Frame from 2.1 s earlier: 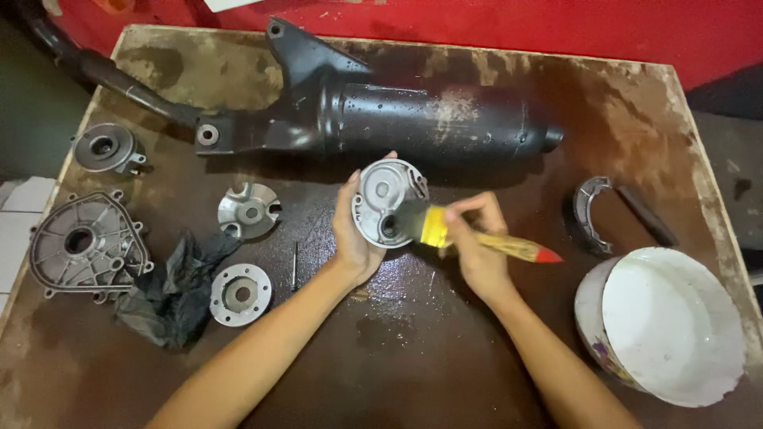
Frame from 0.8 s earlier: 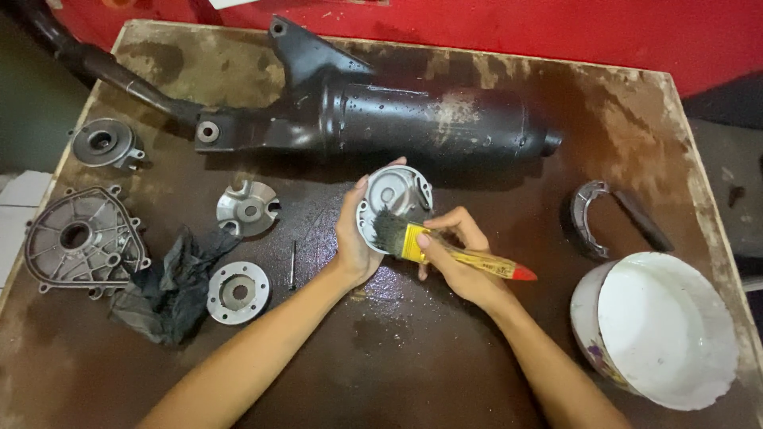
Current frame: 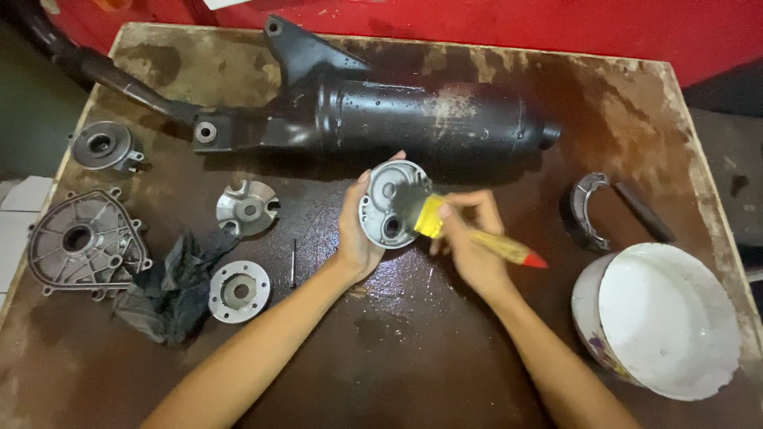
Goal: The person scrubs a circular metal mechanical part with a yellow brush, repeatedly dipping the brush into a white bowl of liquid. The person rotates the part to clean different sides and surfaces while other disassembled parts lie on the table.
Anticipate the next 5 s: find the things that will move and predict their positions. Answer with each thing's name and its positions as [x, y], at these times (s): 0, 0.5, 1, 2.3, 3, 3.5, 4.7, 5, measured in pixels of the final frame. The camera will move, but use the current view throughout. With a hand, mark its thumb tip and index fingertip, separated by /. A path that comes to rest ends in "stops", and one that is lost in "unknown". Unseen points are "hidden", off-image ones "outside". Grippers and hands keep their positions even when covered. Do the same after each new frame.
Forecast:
yellow paintbrush with red tip: [469, 232] [478, 219] [466, 229] [463, 240] [479, 222] [481, 221] [466, 240] [468, 244]
right hand: [442, 209]/[450, 204] [464, 194]/[462, 191] [446, 207]/[446, 209] [432, 223]/[437, 219] [458, 197]/[465, 197] [463, 195]/[465, 196] [440, 218]/[453, 213] [436, 225]/[444, 224]

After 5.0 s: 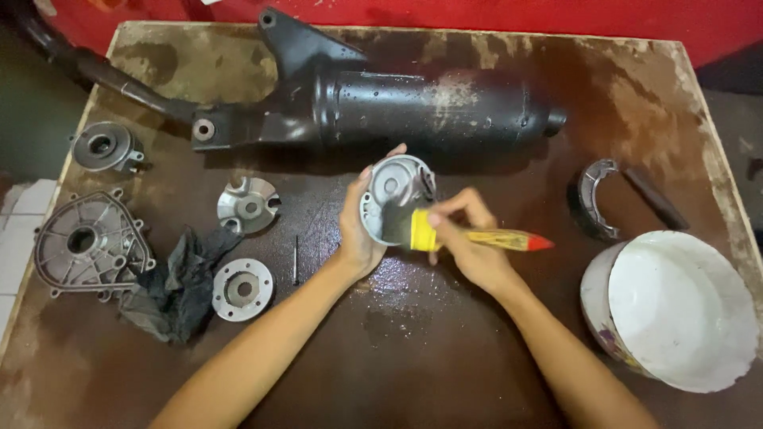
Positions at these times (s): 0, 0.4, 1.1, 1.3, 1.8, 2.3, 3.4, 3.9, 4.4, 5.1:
yellow paintbrush with red tip: [465, 236] [477, 225] [731, 278] outside [505, 251] [470, 255] [480, 243] [469, 254] [472, 252] [492, 230]
right hand: [432, 218]/[440, 217] [444, 208]/[450, 203] [683, 273]/[700, 265] [728, 263]/[736, 252] [458, 224]/[468, 220] [437, 235]/[446, 231] [449, 224]/[457, 222] [436, 239]/[444, 235] [438, 235]/[446, 231] [467, 203]/[470, 202]

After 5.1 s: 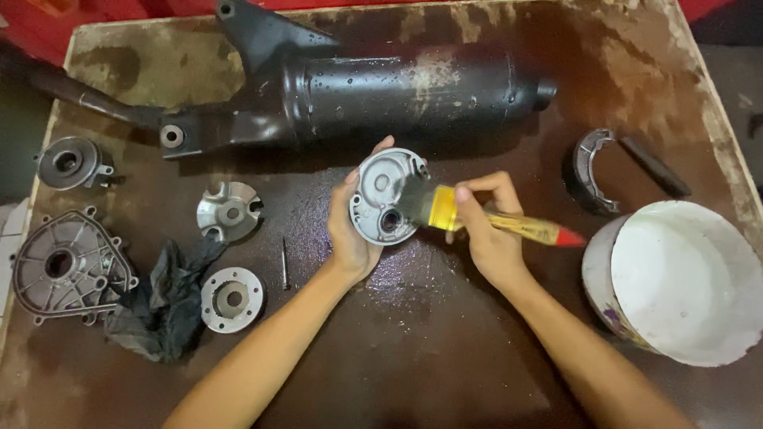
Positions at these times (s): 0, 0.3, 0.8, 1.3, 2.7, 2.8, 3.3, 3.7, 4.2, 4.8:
yellow paintbrush with red tip: [486, 219] [489, 218] [484, 222] [472, 237] [468, 235] [482, 223] [465, 220] [449, 243] [468, 220] [468, 233]
right hand: [458, 192]/[462, 191] [462, 193]/[469, 190] [453, 194]/[459, 192] [439, 221]/[445, 218] [436, 217]/[441, 214] [452, 197]/[456, 195] [432, 214]/[442, 200] [416, 236]/[429, 218] [442, 196]/[454, 181] [442, 211]/[456, 196]

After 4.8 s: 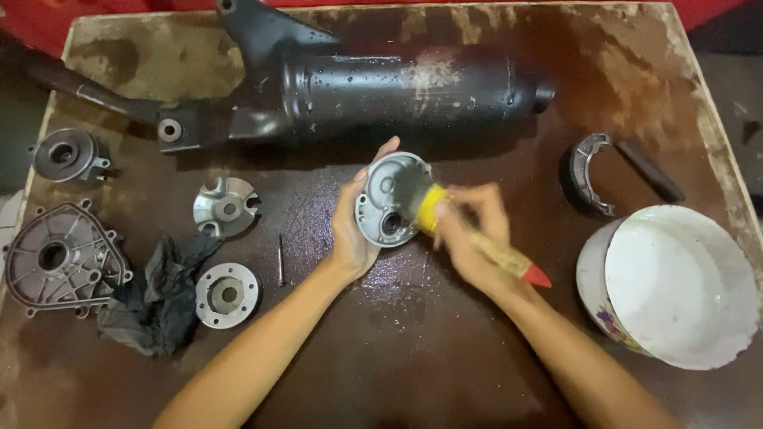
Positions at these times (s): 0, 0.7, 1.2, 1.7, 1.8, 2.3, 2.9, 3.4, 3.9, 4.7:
yellow paintbrush with red tip: [467, 232] [478, 224] [474, 238] [470, 243] [488, 220] [472, 237] [480, 224] [468, 239] [467, 239] [473, 231]
left hand: [360, 174]/[396, 142] [352, 171]/[392, 139] [347, 169]/[388, 136] [347, 171]/[388, 136] [349, 172]/[390, 138] [348, 170]/[387, 138] [340, 171]/[384, 138] [342, 172]/[387, 138] [340, 170]/[384, 137] [347, 171]/[387, 140]
right hand: [442, 210]/[456, 196] [446, 201]/[452, 198] [437, 217]/[444, 216] [432, 227]/[437, 224] [459, 193]/[463, 190] [437, 216]/[443, 214] [447, 201]/[458, 197] [429, 223]/[441, 220] [432, 220]/[444, 215] [444, 209]/[458, 200]

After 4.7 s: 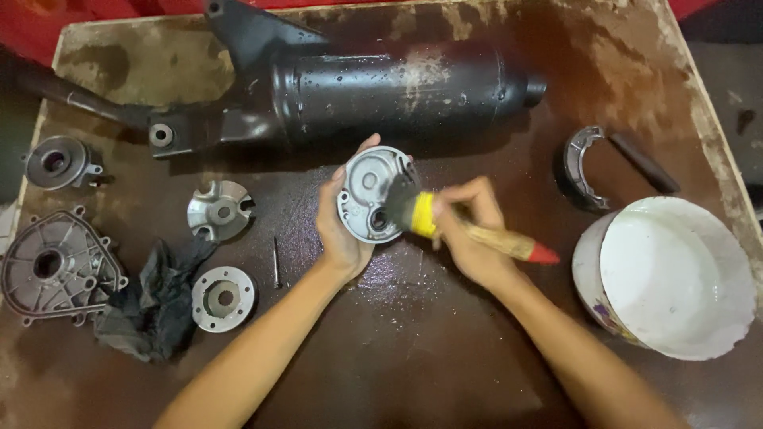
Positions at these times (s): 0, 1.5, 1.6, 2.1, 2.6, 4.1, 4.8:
yellow paintbrush with red tip: [466, 229] [451, 244] [476, 213] [454, 238] [452, 240] [463, 217] [458, 224]
right hand: [436, 207]/[450, 198] [415, 233]/[424, 222] [447, 187]/[457, 182] [418, 225]/[428, 217] [413, 231]/[422, 221] [435, 196]/[441, 187] [429, 208]/[436, 196]

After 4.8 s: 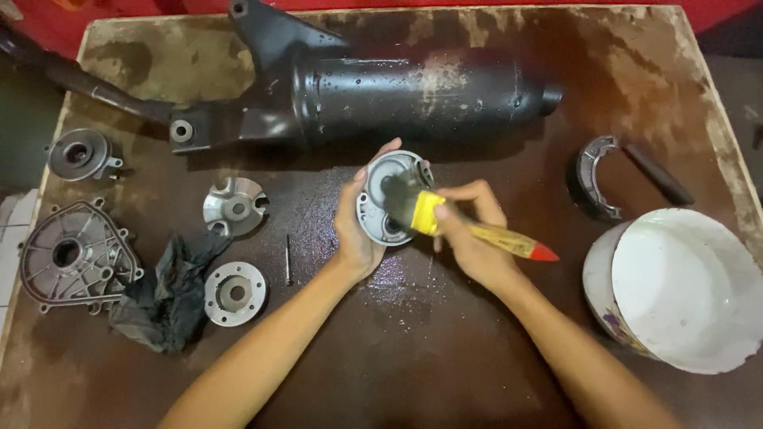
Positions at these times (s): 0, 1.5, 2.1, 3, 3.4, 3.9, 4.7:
round silver metal housing cover: [393, 198] [400, 201] [393, 199] [384, 196] [381, 177] [397, 185] [402, 191]
yellow paintbrush with red tip: [467, 226] [479, 214] [483, 220] [474, 253] [498, 247] [477, 252] [467, 252]
left hand: [360, 171]/[400, 143] [366, 173]/[403, 144] [355, 171]/[396, 142] [341, 163]/[384, 130] [351, 162]/[360, 154] [373, 180]/[385, 161] [365, 183]/[395, 132]
right hand: [439, 210]/[446, 198] [456, 190]/[463, 179] [460, 193]/[469, 183] [442, 237]/[441, 233] [483, 227]/[495, 212] [454, 230]/[461, 225] [437, 234]/[442, 221]

